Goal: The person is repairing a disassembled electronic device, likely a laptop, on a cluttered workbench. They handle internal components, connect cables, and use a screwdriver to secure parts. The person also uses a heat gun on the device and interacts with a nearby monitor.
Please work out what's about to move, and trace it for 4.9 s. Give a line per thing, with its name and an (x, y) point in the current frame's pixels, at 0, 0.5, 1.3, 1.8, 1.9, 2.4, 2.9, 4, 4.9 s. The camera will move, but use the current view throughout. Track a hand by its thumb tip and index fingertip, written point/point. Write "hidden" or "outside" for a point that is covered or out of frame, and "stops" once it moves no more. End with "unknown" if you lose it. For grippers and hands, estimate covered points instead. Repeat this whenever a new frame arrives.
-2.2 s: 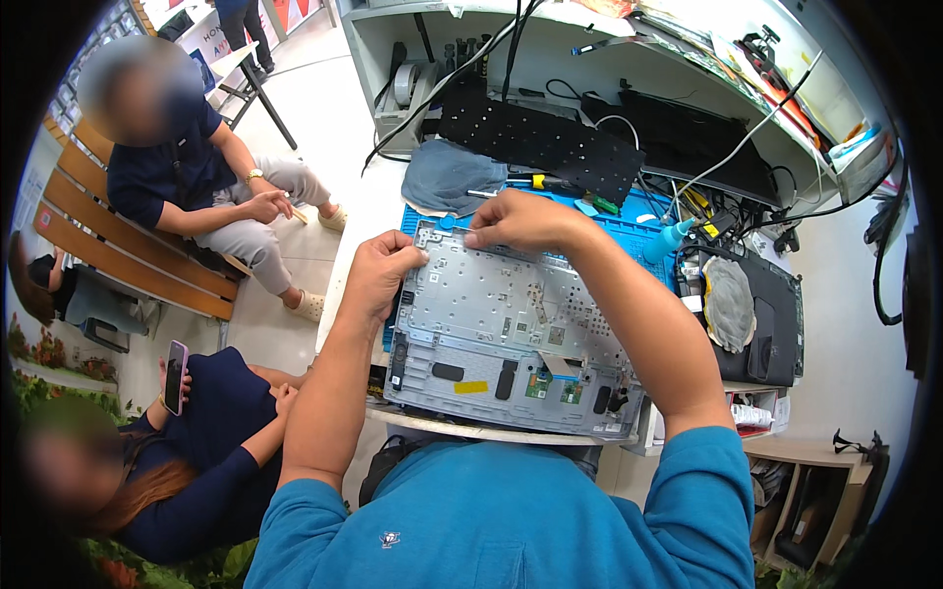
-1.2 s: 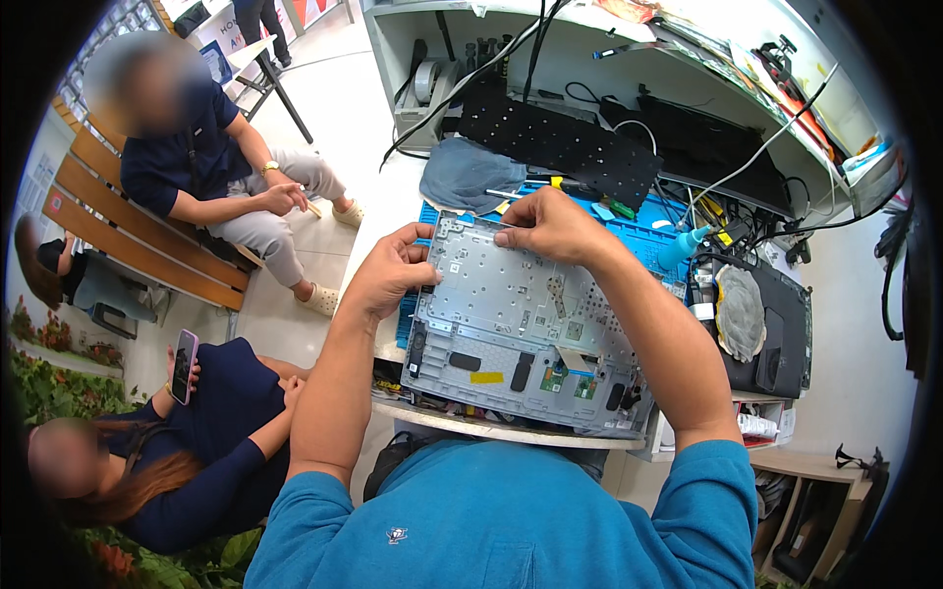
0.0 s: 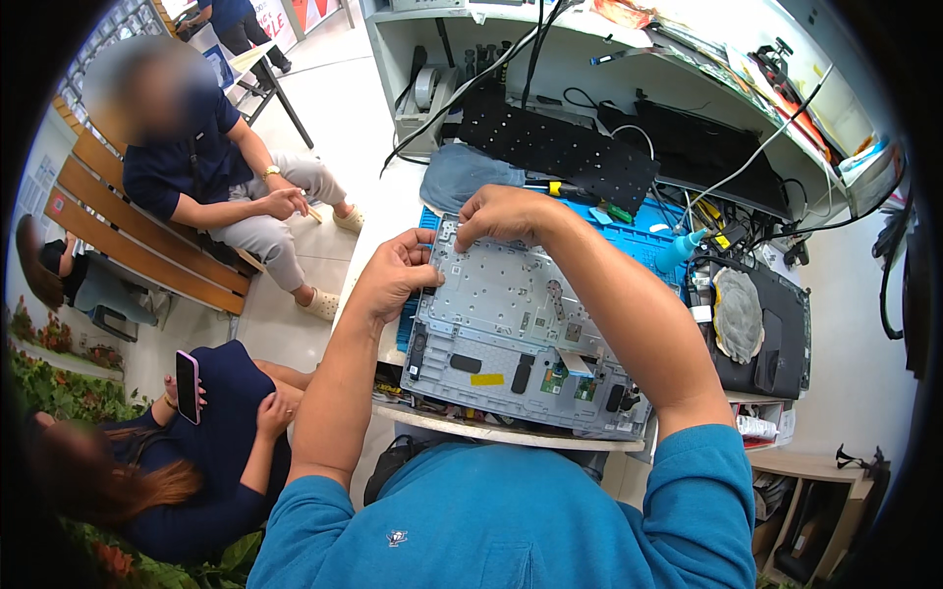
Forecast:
left hand: (442, 277)/(444, 241) (442, 278)/(438, 249) (443, 283)/(444, 249) (447, 277)/(445, 246) (449, 275)/(448, 246) (447, 253)/(448, 240) (449, 255)/(450, 244) outside (518, 55)/(518, 40)
right hand: (463, 248)/(466, 245) (465, 250)/(462, 247) (467, 248)/(463, 244) (469, 246)/(461, 240) (470, 246)/(464, 240) (473, 247)/(470, 238) (474, 251)/(474, 243) (462, 251)/(459, 246) (453, 253)/(445, 247)

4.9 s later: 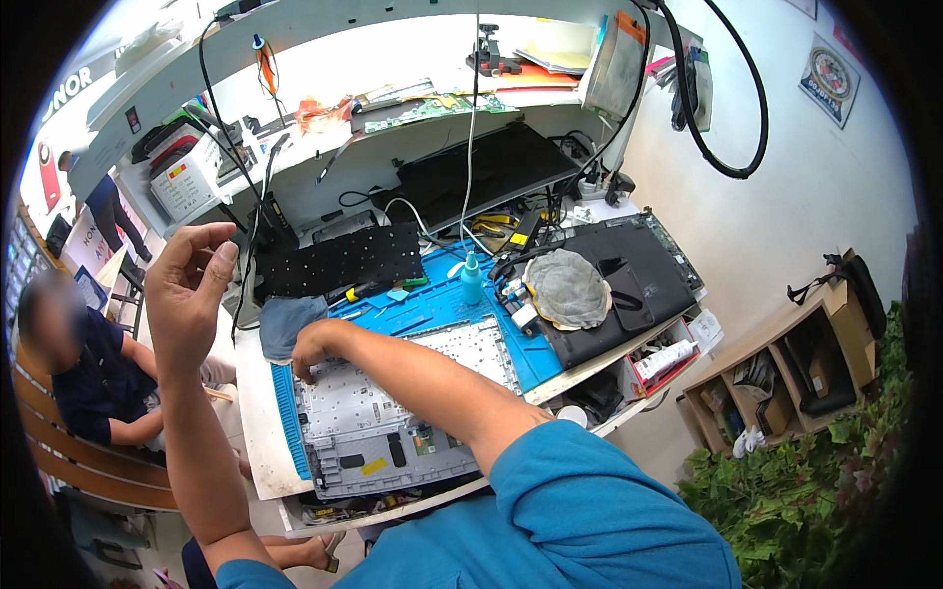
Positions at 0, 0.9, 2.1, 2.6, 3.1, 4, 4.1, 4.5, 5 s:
left hand: (230, 247)/(230, 231) (238, 272)/(239, 255) (557, 205)/(576, 193) outside outside outside outside outside (275, 373)/(276, 368)

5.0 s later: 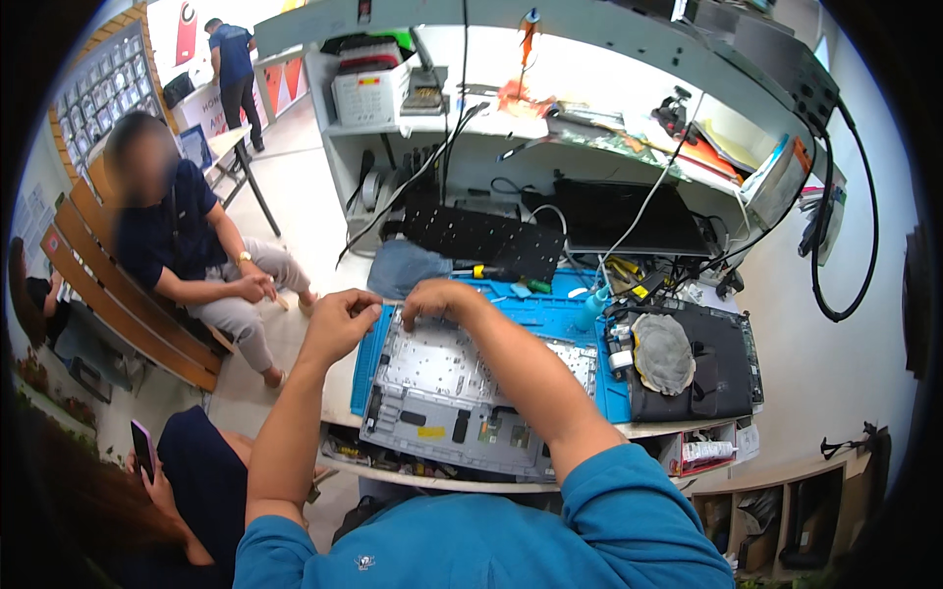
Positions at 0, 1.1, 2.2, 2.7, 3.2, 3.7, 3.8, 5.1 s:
left hand: (377, 307)/(378, 302) (400, 325)/(404, 312) (402, 323)/(404, 316) (401, 322)/(403, 313) (404, 322)/(406, 312) (412, 324)/(415, 300) (412, 325)/(415, 300) (424, 317)/(421, 294)
right hand: (409, 330)/(407, 325) (414, 330)/(412, 324) (435, 322)/(433, 320) stops

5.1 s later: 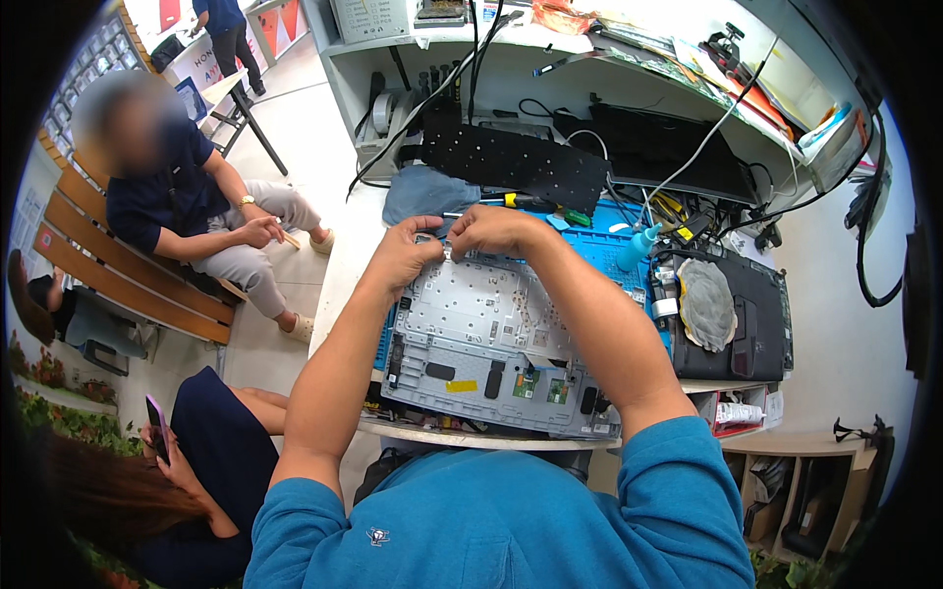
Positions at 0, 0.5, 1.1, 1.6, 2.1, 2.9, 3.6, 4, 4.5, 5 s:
left hand: (445, 252)/(440, 225) (444, 252)/(440, 226) (399, 220)/(391, 204) (548, 225)/(558, 224) (540, 236)/(547, 240) (438, 257)/(438, 249) (424, 271)/(435, 262) (422, 270)/(436, 260) stops

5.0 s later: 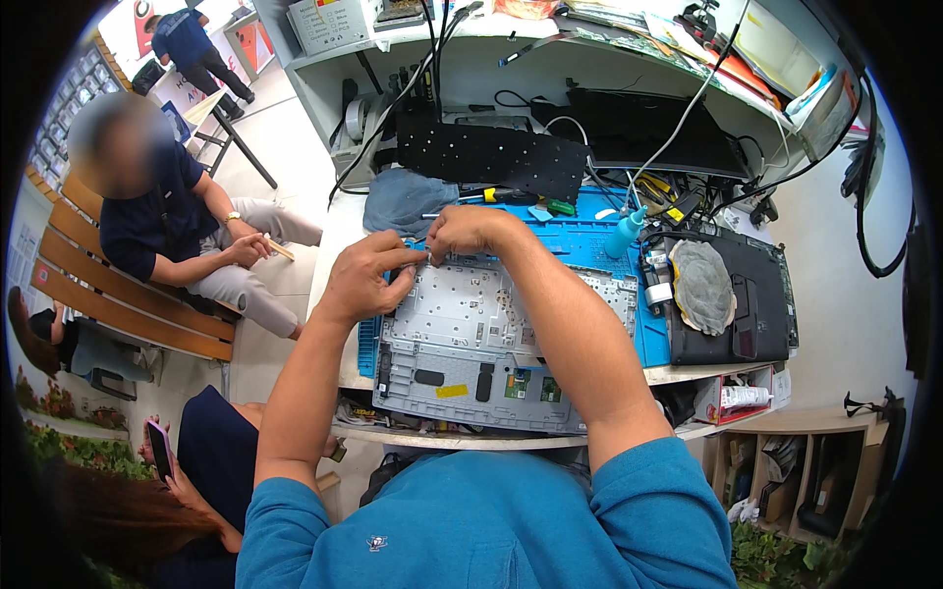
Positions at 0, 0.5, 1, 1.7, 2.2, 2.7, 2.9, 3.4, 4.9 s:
slim silver precision screwdriver: (435, 215) (435, 215) (435, 215) (435, 215) (441, 215) (336, 202) (356, 248) (378, 233) (387, 235)
left hand: (408, 271)/(420, 258) (406, 275)/(418, 264) (410, 276)/(418, 264) (356, 215)/(359, 209) (440, 220)/(444, 207) (328, 188)/(330, 187) (352, 233)/(349, 234) (407, 240)/(401, 237) (415, 245)/(409, 244)

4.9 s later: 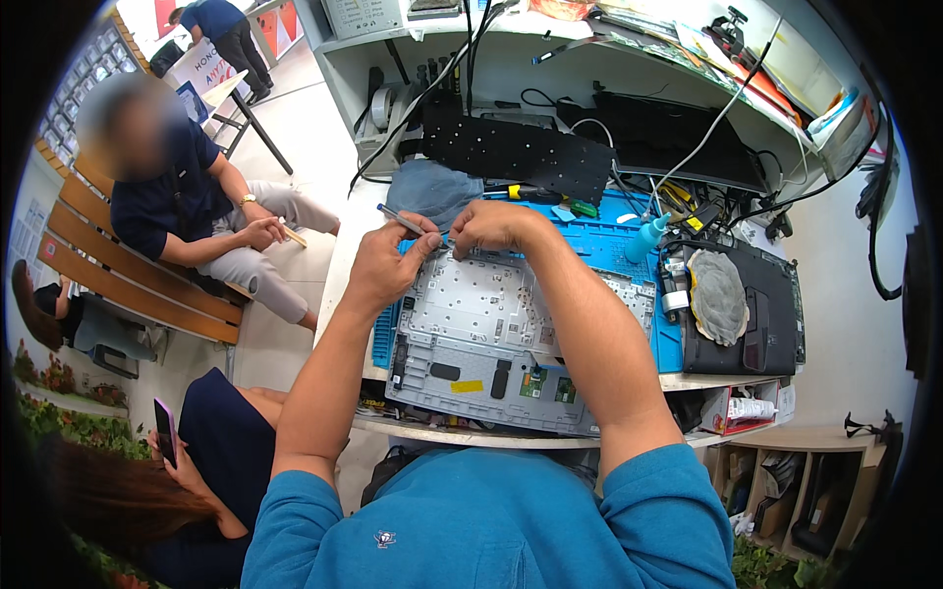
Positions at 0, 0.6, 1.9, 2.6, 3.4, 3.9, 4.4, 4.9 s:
slim silver precision screwdriver: (410, 225) (402, 221) (439, 223) (407, 224) (424, 238) (418, 234) (385, 213) hidden
left hand: (437, 237)/(431, 236) (431, 230)/(428, 231) (447, 238)/(445, 230) (433, 237)/(429, 234) (441, 250)/(439, 242) (439, 248)/(435, 241) (398, 243)/(390, 225) (393, 253)/(377, 229)

